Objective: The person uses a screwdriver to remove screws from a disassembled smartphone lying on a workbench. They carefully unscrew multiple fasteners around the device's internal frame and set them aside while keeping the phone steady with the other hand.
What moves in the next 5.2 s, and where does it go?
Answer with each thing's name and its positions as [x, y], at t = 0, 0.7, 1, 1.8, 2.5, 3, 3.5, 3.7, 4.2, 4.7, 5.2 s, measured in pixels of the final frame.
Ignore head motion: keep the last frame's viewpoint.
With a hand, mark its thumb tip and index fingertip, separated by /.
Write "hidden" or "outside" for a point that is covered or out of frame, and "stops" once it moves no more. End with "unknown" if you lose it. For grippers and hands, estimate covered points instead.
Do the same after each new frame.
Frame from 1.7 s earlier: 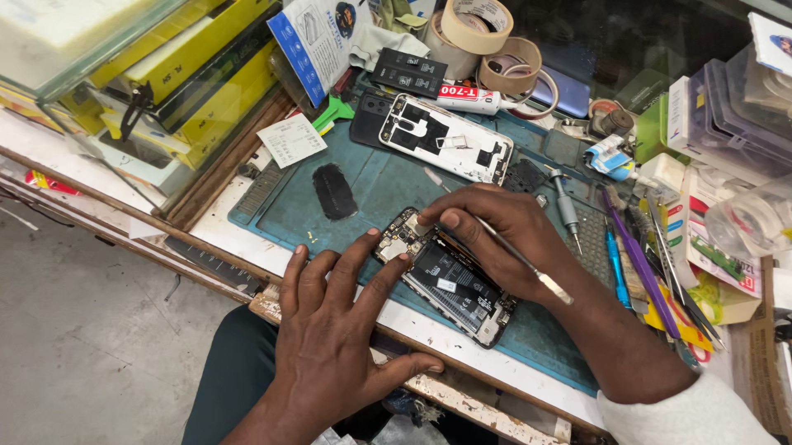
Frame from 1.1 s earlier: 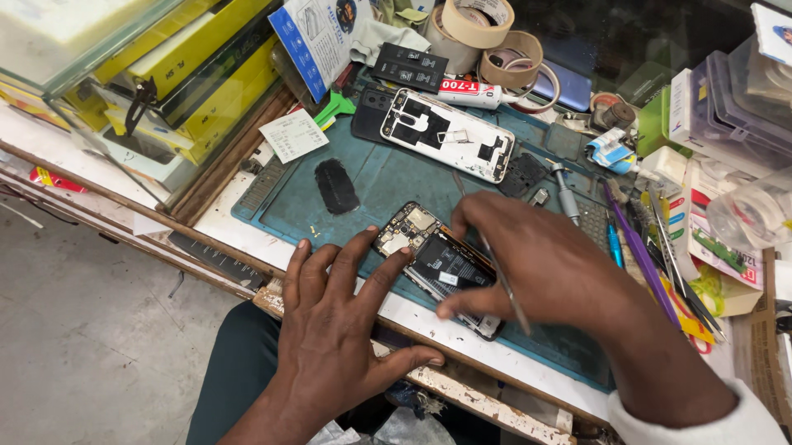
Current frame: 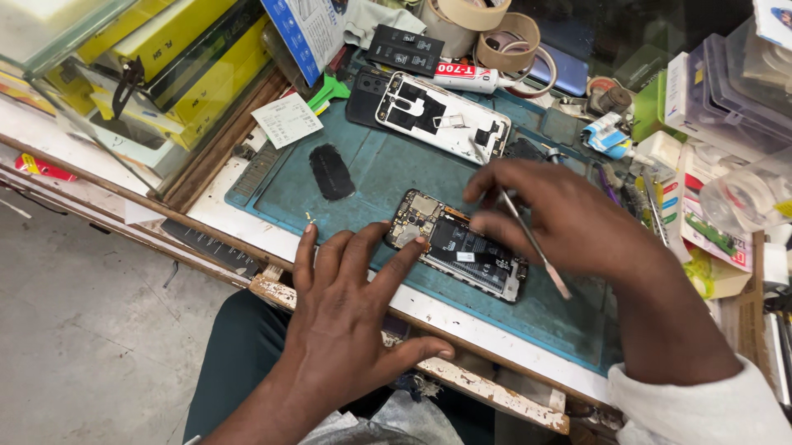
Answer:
opened smartphone with exposed battery: [457, 246] [459, 240] [457, 238] [454, 234] [455, 235] [453, 237] [454, 237] [456, 235] [450, 237] [449, 237] [434, 243]
thin metal pry tool: [522, 224] [607, 152] [610, 152] [589, 194] [581, 196] [574, 197] stops
black plastic motherboard cover: [525, 151] [525, 151] [525, 151] [525, 151] [524, 143] [533, 142] [568, 115] [572, 108] [540, 117] [502, 144] [412, 185]
left hand: [452, 349]/[411, 239] [408, 233]/[417, 195] [410, 233]/[417, 194] [406, 230]/[410, 187] [398, 223]/[407, 187] [399, 228]/[409, 193] [400, 229]/[409, 195] [401, 227]/[412, 190] [401, 234]/[406, 189] [391, 216]/[398, 185] [385, 213]/[387, 206]
right hand: [470, 230]/[473, 200] [582, 193]/[588, 190] [583, 189]/[619, 210] [575, 207]/[595, 227] [515, 174]/[542, 117] [537, 155]/[554, 107] [576, 123]/[586, 95] [578, 116]/[589, 90] [554, 127]/[564, 103] [528, 146]/[535, 128] [442, 224]/[450, 215]

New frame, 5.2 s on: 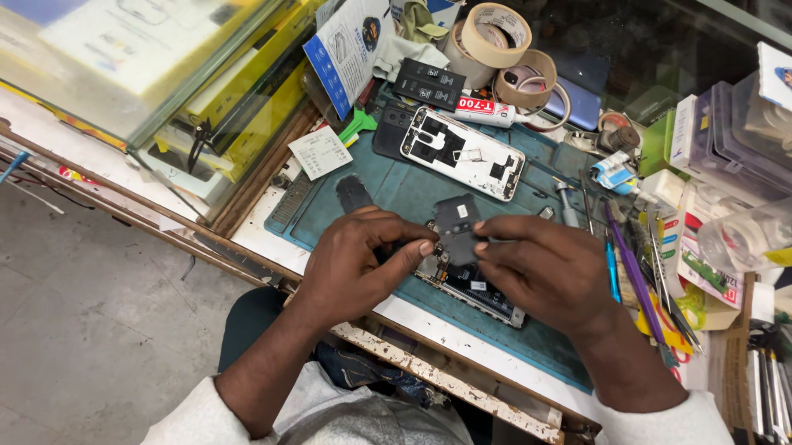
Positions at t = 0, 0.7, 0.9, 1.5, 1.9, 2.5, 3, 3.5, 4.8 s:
black plastic motherboard cover: [458, 229] [442, 240] [445, 239] [437, 254] stops
left hand: [427, 248]/[428, 240] [421, 240]/[417, 241] [413, 222]/[417, 227] [405, 228]/[411, 218] [416, 246]/[415, 221] [421, 272]/[428, 238] [421, 274]/[427, 237] [419, 256]/[422, 246] [407, 261]/[444, 232]
right hand: [479, 260]/[487, 253] [450, 287]/[457, 243] [451, 285]/[454, 230] [439, 299]/[438, 240] [437, 300]/[437, 246] [438, 301]/[440, 240] [444, 287]/[447, 239] [443, 285]/[458, 239] [483, 245]/[472, 234]

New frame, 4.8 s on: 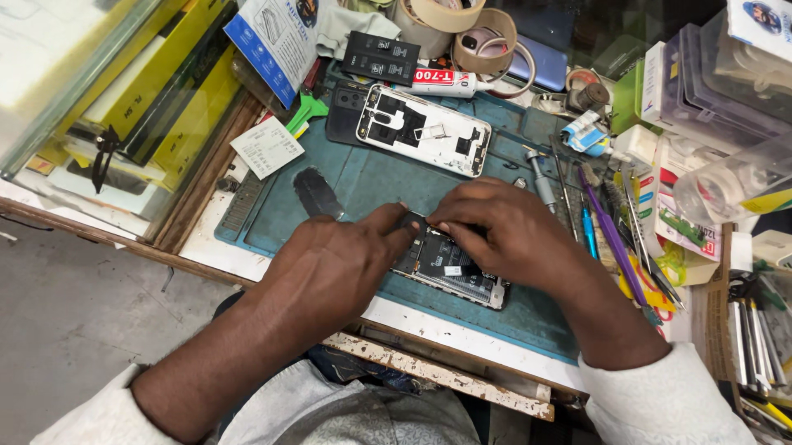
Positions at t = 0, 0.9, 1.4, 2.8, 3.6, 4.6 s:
gray precision screwdriver: [543, 187] [543, 187] [548, 182] [522, 140] [484, 161] [463, 175]
left hand: [368, 259]/[405, 222] [405, 268]/[412, 229] [400, 264]/[410, 226] [399, 267]/[408, 225] [393, 272]/[403, 225] [394, 274]/[404, 230]
right hand: [448, 231]/[435, 220] [467, 216]/[465, 202] [541, 189]/[549, 160] [514, 153]/[529, 108] [483, 172]/[502, 103] [458, 189]/[470, 117]

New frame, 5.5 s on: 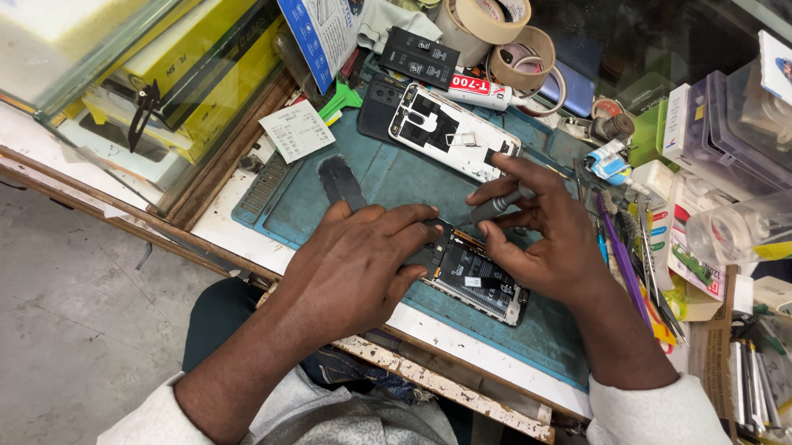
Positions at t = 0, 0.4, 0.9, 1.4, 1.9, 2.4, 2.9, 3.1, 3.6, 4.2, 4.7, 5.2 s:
gray precision screwdriver: [491, 208] [486, 217] [485, 214] [484, 217] [487, 213] [488, 211] [492, 208] [492, 206] [493, 206] [493, 203] [490, 208] [557, 163]
right hand: [481, 228]/[499, 159] [485, 234]/[490, 175] [481, 234]/[488, 175] [482, 231]/[489, 175] [489, 227]/[490, 168] [476, 226]/[485, 161] [484, 220]/[495, 157] [470, 224]/[490, 162] [479, 222]/[486, 163] [479, 217]/[491, 164] [478, 224]/[486, 168] [529, 175]/[579, 118]

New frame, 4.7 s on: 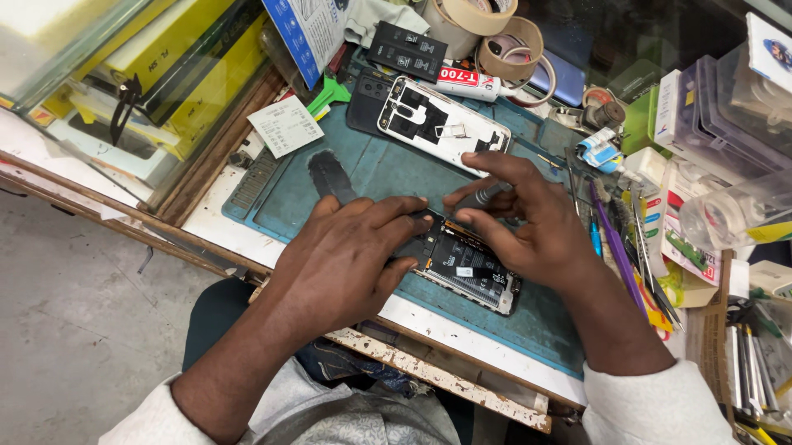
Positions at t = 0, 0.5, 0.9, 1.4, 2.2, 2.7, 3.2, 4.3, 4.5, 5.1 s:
gray precision screwdriver: [478, 198] [544, 151] [533, 145] [541, 150] [462, 220] [460, 220] [450, 253] [444, 258] [446, 254] [444, 263]
right hand: [467, 215]/[472, 158] [516, 164]/[563, 106] [521, 153]/[556, 102] [526, 149]/[573, 95] [456, 231]/[455, 172] [454, 231]/[454, 173] [444, 280]/[445, 214] [440, 275]/[431, 225] [447, 273]/[441, 209] [441, 283]/[429, 236]

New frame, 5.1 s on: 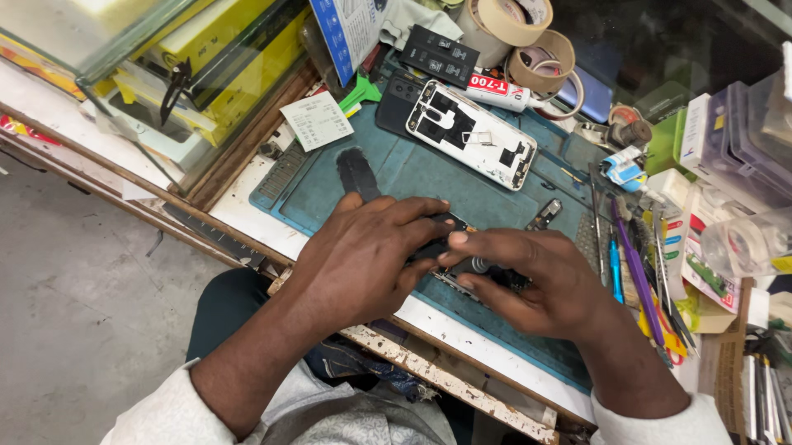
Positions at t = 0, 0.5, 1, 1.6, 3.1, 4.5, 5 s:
gray precision screwdriver: [471, 266] [474, 261] [474, 259] [575, 178] [573, 164] [490, 234] [501, 224]
left hand: [428, 270]/[443, 229] [426, 273]/[439, 233] [426, 271]/[441, 229] [434, 269]/[445, 228] [434, 266]/[434, 230] [427, 255]/[419, 247] [428, 248]/[420, 241]
right hand: [464, 286]/[460, 238] [463, 287]/[468, 231] [456, 291]/[461, 231] [541, 188]/[608, 134] [551, 175]/[593, 116] [484, 251]/[505, 197] [496, 237]/[530, 190]

